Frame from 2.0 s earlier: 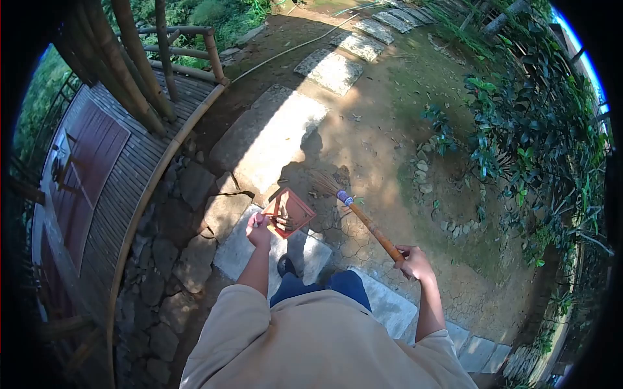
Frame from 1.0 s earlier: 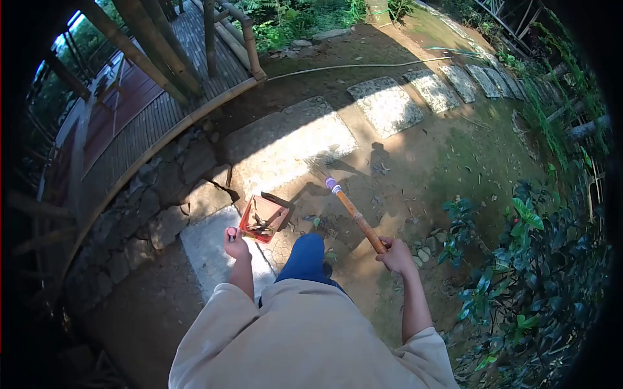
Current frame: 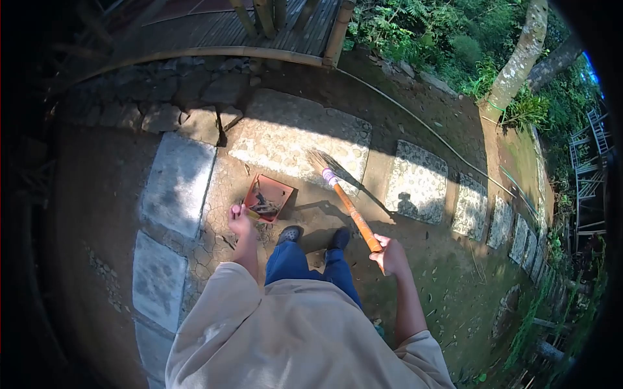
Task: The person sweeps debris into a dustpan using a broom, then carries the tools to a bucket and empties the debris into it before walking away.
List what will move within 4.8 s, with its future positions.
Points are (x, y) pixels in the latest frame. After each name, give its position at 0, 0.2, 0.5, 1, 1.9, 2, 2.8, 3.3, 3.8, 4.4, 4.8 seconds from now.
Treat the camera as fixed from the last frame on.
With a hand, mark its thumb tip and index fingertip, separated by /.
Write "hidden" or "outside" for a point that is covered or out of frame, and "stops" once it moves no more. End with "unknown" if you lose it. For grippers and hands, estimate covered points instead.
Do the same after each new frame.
stick broom with wooden handle: (346, 201) (353, 186) (353, 194) (355, 187) (287, 176) (289, 179) (294, 199) (306, 186) (326, 238) (331, 244) (333, 254)
orange long-handled dustpan: (267, 198) (278, 194) (281, 194) (284, 203) (245, 218) (244, 218) (258, 240) (288, 272) (313, 288) (313, 290) (315, 293)
left hand: (244, 206)/(238, 204) (260, 207)/(251, 205) (270, 213)/(260, 214) (273, 226)/(263, 227) (250, 238)/(242, 241) (249, 237)/(241, 241) (266, 257)/(258, 264) (300, 287)/(294, 294) (318, 305)/(314, 312) (329, 300)/(324, 306) (330, 306)/(326, 311)
right hand: (370, 257)/(375, 236) (383, 232)/(383, 211) (406, 229)/(399, 212) (409, 225)/(402, 206) (337, 184)/(325, 170) (350, 178)/(336, 165) (349, 177)/(332, 171) (363, 171)/(346, 162) (373, 212)/(354, 207) (379, 221)/(361, 213) (388, 223)/(368, 216)

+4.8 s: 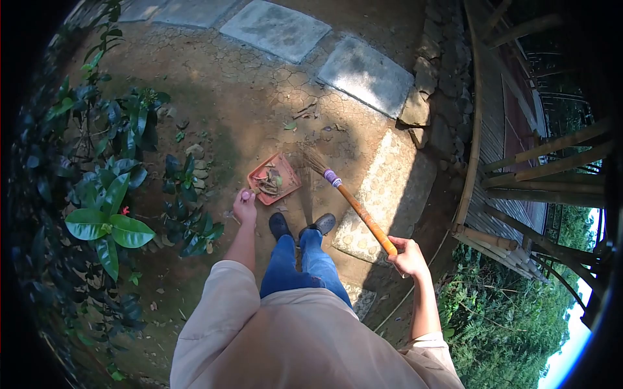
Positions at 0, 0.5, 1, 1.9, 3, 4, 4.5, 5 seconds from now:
stick broom with wooden handle: (351, 200) (341, 190) (339, 201) (330, 161) (325, 144) (336, 170) (341, 165) (361, 118)
orange long-handled dustpan: (274, 179) (267, 179) (265, 178) (263, 154) (259, 148) (265, 159) (265, 155) (279, 125)
left hand: (254, 194)/(246, 188) (246, 195)/(237, 189) (244, 192)/(236, 186) (241, 171)/(232, 167) (241, 166)/(231, 163) (246, 174)/(237, 169) (245, 163)/(236, 158) (252, 135)/(243, 130)
right hand: (389, 260)/(391, 240) (372, 243)/(375, 222) (384, 260)/(383, 239) (363, 211)/(364, 191) (365, 184)/(362, 168) (375, 219)/(375, 203) (378, 227)/(380, 209) (391, 170)/(393, 155)

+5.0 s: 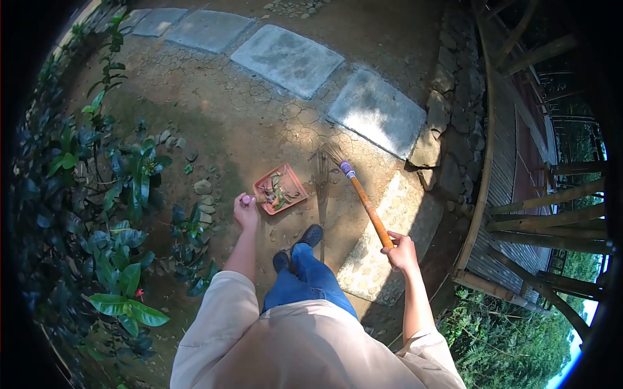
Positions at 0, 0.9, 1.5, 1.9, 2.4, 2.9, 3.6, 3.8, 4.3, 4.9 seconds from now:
stick broom with wooden handle: (361, 193) (355, 181) (326, 190) (358, 195) (355, 209) (358, 208) (338, 218) (347, 210) (363, 190) (330, 188)
orange long-handled dustpan: (280, 189) (286, 159) (282, 153) (287, 150) (301, 158) (301, 158) (297, 162) (296, 161) (284, 152) (280, 148)
left hand: (254, 199)/(245, 193) (267, 169)/(259, 162) (262, 160)/(255, 153) (268, 156)/(262, 148) (283, 157)/(278, 149) (278, 155)/(274, 147) (275, 159)/(272, 150) (271, 158)/(267, 149) (257, 155)/(250, 148) (255, 157)/(250, 148)
right hand: (385, 250)/(390, 232) (376, 247)/(382, 230) (352, 261)/(359, 243) (360, 261)/(373, 246) (355, 265)/(364, 252) (360, 278)/(371, 264) (349, 289)/(357, 272) (354, 284)/(364, 268) (361, 245)/(372, 232) (354, 259)/(361, 242)

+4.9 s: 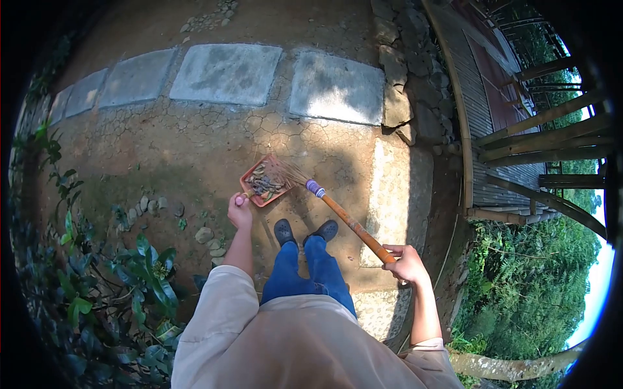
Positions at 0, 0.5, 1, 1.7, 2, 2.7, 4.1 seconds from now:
stick broom with wooden handle: (338, 210) (346, 160) (329, 154) (314, 150) (306, 167) (311, 147) (280, 182)
orange long-handled dustpan: (267, 181) (256, 178) (241, 171) (232, 173) (231, 178) (232, 176) (225, 193)
left hand: (248, 200)/(238, 193) (230, 202)/(221, 197) (227, 197)/(218, 193) (217, 204)/(207, 201) (218, 204)/(208, 202) (221, 203)/(211, 199) (215, 222)/(206, 221)
right hand: (386, 268)/(385, 247) (379, 213)/(380, 194) (376, 199)/(374, 182) (358, 189)/(355, 172) (371, 206)/(364, 186) (352, 189)/(351, 171) (353, 219)/(345, 196)

